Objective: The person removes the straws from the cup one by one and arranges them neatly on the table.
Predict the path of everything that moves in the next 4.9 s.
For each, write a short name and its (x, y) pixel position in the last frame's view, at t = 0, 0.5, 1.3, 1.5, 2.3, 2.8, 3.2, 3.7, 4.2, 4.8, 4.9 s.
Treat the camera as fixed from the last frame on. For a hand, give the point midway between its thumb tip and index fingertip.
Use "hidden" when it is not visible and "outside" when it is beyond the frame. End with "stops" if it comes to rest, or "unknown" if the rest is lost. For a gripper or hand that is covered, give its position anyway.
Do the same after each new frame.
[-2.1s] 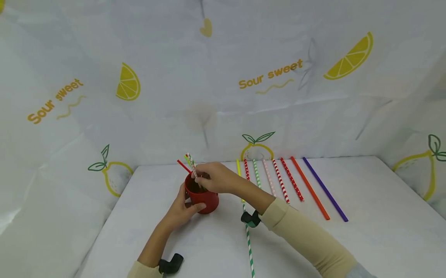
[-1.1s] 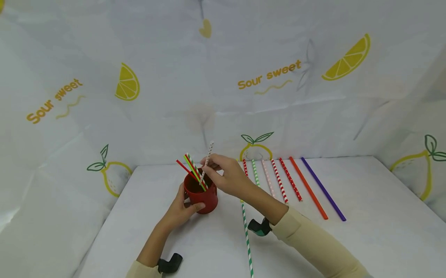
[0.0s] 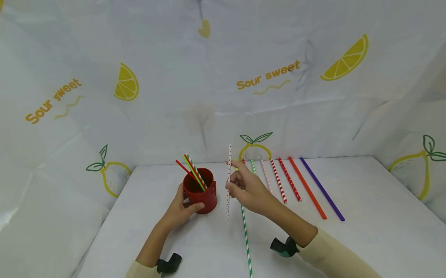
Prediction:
white straw with red dots: (229, 182) (240, 206) (257, 236) (257, 238) stops
right hand: (231, 175) (241, 191) (256, 231) (258, 238) (256, 243) (255, 239) (253, 225) (237, 202) (218, 186) (203, 179) (201, 181)

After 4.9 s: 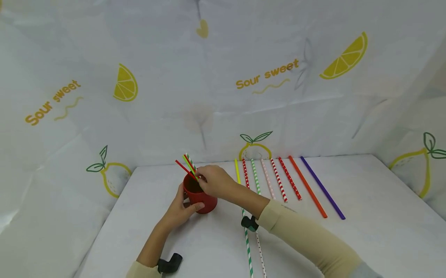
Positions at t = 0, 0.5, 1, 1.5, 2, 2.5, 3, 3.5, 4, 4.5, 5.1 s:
green and white striped straw: (195, 170) (190, 170) (188, 170) (187, 176) (187, 185) (191, 187) (190, 184) (191, 180) (201, 169) (210, 163) (224, 169)
right hand: (201, 180) (200, 180) (199, 183) (199, 183) (197, 189) (197, 190) (197, 188) (197, 185) (204, 173) (213, 164) (226, 168)

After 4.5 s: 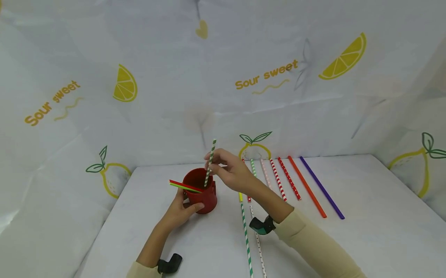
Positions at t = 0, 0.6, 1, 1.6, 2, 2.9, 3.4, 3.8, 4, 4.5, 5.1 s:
green and white striped straw: (210, 163) (223, 170) (238, 186) (257, 208) (265, 218) (271, 240) (271, 241) (270, 240) (269, 246) stops
right hand: (212, 164) (225, 169) (241, 178) (256, 195) (261, 205) (269, 234) (269, 236) (267, 233) (265, 223) (237, 199) (203, 191)

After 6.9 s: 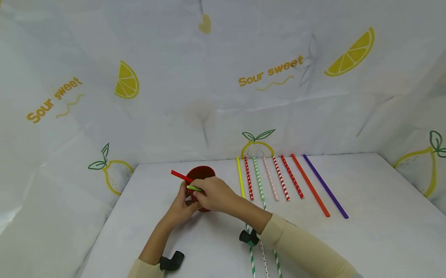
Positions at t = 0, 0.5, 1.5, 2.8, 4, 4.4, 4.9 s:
lime green straw: (195, 188) (196, 188) (205, 178) (248, 169) (272, 207) (278, 217) (285, 232)
right hand: (198, 193) (206, 195) (207, 185) (249, 168) (272, 204) (279, 215) (283, 228)

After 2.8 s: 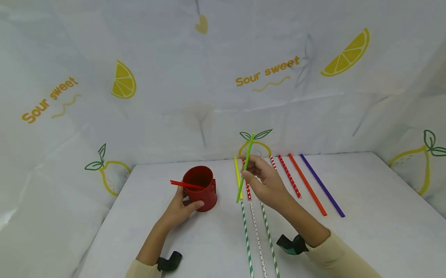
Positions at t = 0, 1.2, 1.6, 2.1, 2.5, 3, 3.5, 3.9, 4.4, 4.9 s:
lime green straw: (245, 168) (269, 206) (276, 216) (283, 231) (286, 239) (289, 240) (289, 241) (290, 240) (280, 214) (280, 214)
right hand: (246, 167) (269, 203) (277, 214) (281, 227) (285, 234) (290, 236) (287, 238) (287, 236) (266, 216) (218, 192)

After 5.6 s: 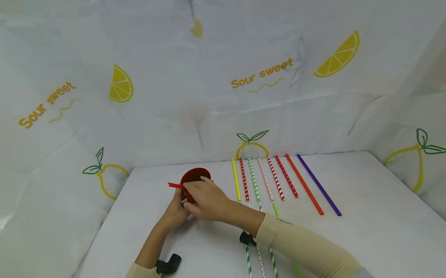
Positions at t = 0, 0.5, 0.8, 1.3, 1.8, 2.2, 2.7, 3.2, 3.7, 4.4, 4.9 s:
red straw: (179, 186) (181, 188) (184, 190) (182, 188) (188, 182) (193, 175) (201, 170) (208, 168) (220, 162) (229, 181) (240, 199)
right hand: (189, 196) (189, 194) (190, 193) (191, 193) (195, 186) (198, 181) (202, 177) (209, 171) (221, 165) (231, 178) (241, 189)

